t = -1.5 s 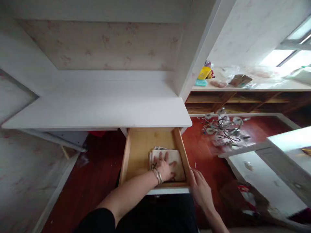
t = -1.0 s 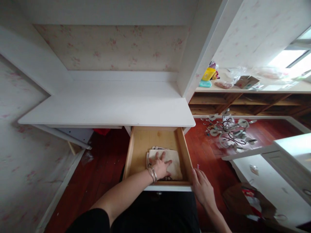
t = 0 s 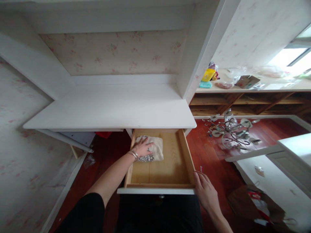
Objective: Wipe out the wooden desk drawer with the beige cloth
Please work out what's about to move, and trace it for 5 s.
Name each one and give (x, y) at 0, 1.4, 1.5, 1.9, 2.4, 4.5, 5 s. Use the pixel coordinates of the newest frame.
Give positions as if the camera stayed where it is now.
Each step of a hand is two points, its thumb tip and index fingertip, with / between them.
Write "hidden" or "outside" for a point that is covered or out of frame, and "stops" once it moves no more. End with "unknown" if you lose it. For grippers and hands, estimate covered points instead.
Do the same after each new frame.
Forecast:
beige patterned cloth: (150, 148) (167, 140) (168, 140) (169, 151) (171, 165) (168, 152) (155, 165)
left hand: (152, 154)/(154, 144) (175, 145)/(174, 139) (176, 146)/(176, 139) (178, 160)/(177, 152) (177, 179)/(180, 168) (174, 163)/(176, 153) (158, 179)/(164, 166)

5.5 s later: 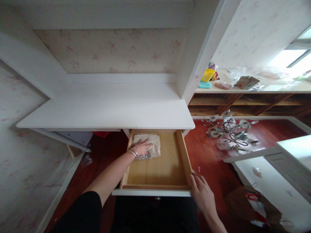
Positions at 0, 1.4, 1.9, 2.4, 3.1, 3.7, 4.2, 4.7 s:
beige patterned cloth: (147, 146) hidden (147, 163) (148, 143) (167, 145) (166, 166) (147, 165) (150, 143)

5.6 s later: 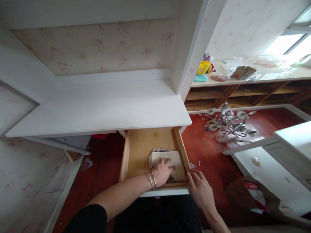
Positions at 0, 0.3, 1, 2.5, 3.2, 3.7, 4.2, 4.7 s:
beige patterned cloth: (168, 165) (161, 163) (145, 159) (153, 137) (172, 140) (177, 171) (166, 175) (153, 162)
right hand: (189, 174)/(186, 174) (189, 175)/(187, 175) (188, 175)/(186, 175) (189, 173)/(186, 174) (191, 173)/(187, 174) (194, 173)/(191, 170) (194, 174)/(192, 170) (192, 175)/(190, 172)

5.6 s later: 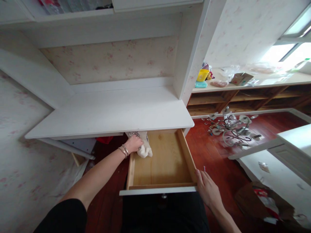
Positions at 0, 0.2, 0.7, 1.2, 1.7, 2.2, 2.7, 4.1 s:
beige patterned cloth: (141, 144) (152, 147) (143, 142) (148, 136) (170, 135) (181, 148) (181, 171) (142, 142)
left hand: (140, 148)/(141, 147) (146, 150)/(148, 144) (144, 141)/(144, 139) (153, 131)/(151, 133) (178, 138)/(177, 135) (180, 155)/(183, 152) (176, 181)/(179, 180) (139, 141)/(141, 142)

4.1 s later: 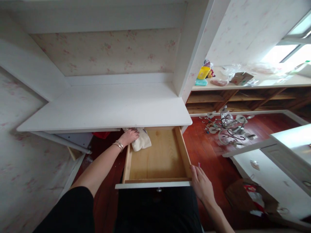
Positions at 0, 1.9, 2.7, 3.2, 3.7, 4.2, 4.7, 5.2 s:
beige patterned cloth: (139, 138) (193, 161) (178, 133) (156, 152) (119, 186) (103, 190) (99, 186) (124, 174)
wooden drawer with white front: (155, 156) (155, 156) (155, 156) (155, 156) (155, 156) (155, 156) (154, 141) (154, 131)
left hand: (136, 137)/(138, 139) (188, 170)/(201, 165) (174, 136)/(185, 131) unknown

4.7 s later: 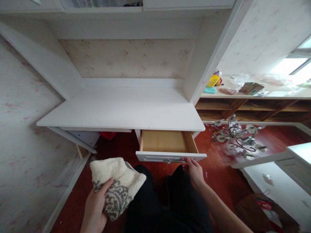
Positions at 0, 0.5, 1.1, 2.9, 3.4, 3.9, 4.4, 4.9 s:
beige patterned cloth: (117, 184) (139, 174) (149, 145) (173, 142) (154, 140) (158, 135) (186, 137) (169, 143)
wooden drawer with white front: (168, 144) (166, 134) stops
left hand: (116, 179)/(111, 175) (136, 169)/(136, 167) (148, 141)/(144, 139) (171, 138)/(172, 138) (151, 137)/(151, 135) (159, 134)/(155, 130) (188, 137)/(186, 134) (172, 142)/(170, 140)
right hand: (186, 158)/(184, 158) (179, 133)/(179, 134) (195, 116)/(194, 117) (192, 115)/(196, 116) stops

